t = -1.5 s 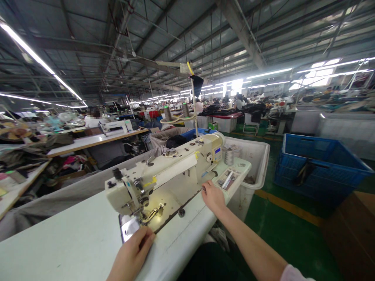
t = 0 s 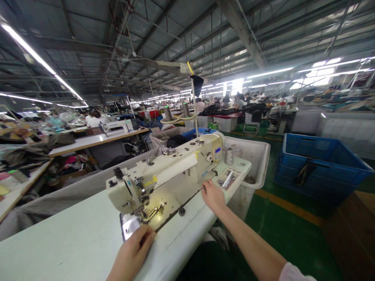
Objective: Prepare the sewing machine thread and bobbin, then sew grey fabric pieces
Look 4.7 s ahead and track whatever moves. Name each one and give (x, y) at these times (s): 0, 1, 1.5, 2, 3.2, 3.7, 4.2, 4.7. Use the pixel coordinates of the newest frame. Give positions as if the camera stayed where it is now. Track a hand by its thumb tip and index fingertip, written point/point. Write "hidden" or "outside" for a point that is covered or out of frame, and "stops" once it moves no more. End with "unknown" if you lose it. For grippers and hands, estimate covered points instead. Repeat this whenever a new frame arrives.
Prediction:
bobbin wound with white thread: hidden hidden hidden hidden (190, 181) (161, 239) stops
empty metal bobbin: hidden hidden hidden hidden hidden (182, 176) (174, 147) hidden
small thread snips: hidden hidden hidden hidden (202, 178) (197, 170) hidden hidden
left hand: (154, 233)/(152, 242) (177, 275)/(168, 276) (168, 154)/(171, 151) (176, 151)/(173, 154) (176, 200)/(178, 192) (181, 176)/(179, 175) (173, 175)/(173, 170) (169, 176)/(170, 172)
right hand: (204, 189)/(203, 187) (200, 160)/(198, 154) (187, 149)/(188, 149) (188, 142)/(186, 140) (192, 180)/(185, 177) (184, 177)/(179, 175) (174, 145)/(173, 144) (171, 154)/(169, 152)

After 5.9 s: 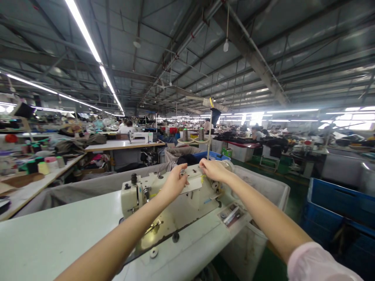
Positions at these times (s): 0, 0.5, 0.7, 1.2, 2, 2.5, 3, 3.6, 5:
left hand: (187, 176)/(189, 167) (179, 181)/(180, 186) (175, 180)/(175, 186) (173, 176)/(173, 181) (172, 174)/(172, 178) (172, 171)/(173, 175) (169, 174)/(171, 177) (170, 172)/(171, 175) (170, 171)/(171, 173)
right hand: (202, 169)/(200, 169) (191, 171)/(191, 173) (190, 165)/(191, 166) (189, 164)/(190, 166) (184, 167)/(184, 167) (186, 166)/(186, 168) (184, 166)/(184, 167) (186, 166)/(186, 167) (182, 165)/(183, 165)

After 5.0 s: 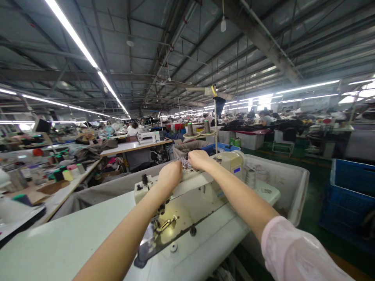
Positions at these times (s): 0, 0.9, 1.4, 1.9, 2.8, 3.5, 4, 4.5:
bobbin wound with white thread: (174, 247) (174, 247) (174, 247) (174, 247) (174, 247) (184, 254) (193, 260) hidden
metal bobbin case: hidden hidden hidden hidden hidden (183, 243) (195, 260) (197, 231)
left hand: (179, 167)/(180, 170) (182, 165)/(182, 168) (184, 167)/(183, 171) (182, 163)/(182, 166) outside (175, 258)/(172, 241) (192, 260)/(196, 258) (201, 241)/(203, 235)
right hand: (190, 160)/(192, 160) (195, 156)/(195, 158) (212, 138)/(211, 144) (194, 162)/(193, 162) (196, 202)/(197, 204) (181, 252)/(182, 239) (197, 265)/(191, 247) (221, 224)/(223, 228)

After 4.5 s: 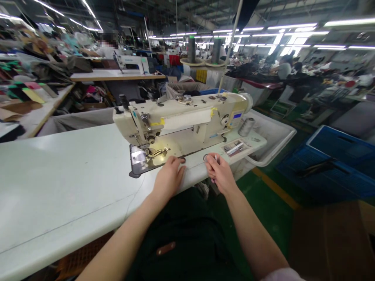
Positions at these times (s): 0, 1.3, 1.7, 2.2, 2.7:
metal bobbin case: (182, 160) (191, 171) (188, 172) (186, 171) (184, 174)
small thread snips: (216, 159) hidden (206, 160) (210, 162) hidden
left hand: (185, 167)/(187, 163) (190, 171)/(189, 167) (187, 173)/(187, 168) (184, 171)/(186, 166) (179, 173)/(177, 167)

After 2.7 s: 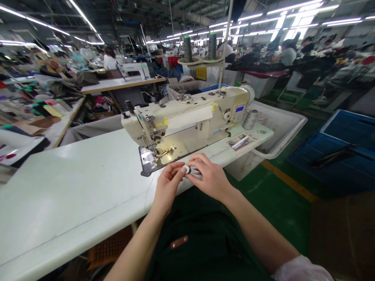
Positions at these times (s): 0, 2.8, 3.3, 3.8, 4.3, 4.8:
right hand: (188, 176)/(186, 168) (184, 161)/(187, 165) (184, 161)/(187, 164) (186, 163)/(189, 166) (186, 163)/(188, 164) (172, 162)/(173, 167)

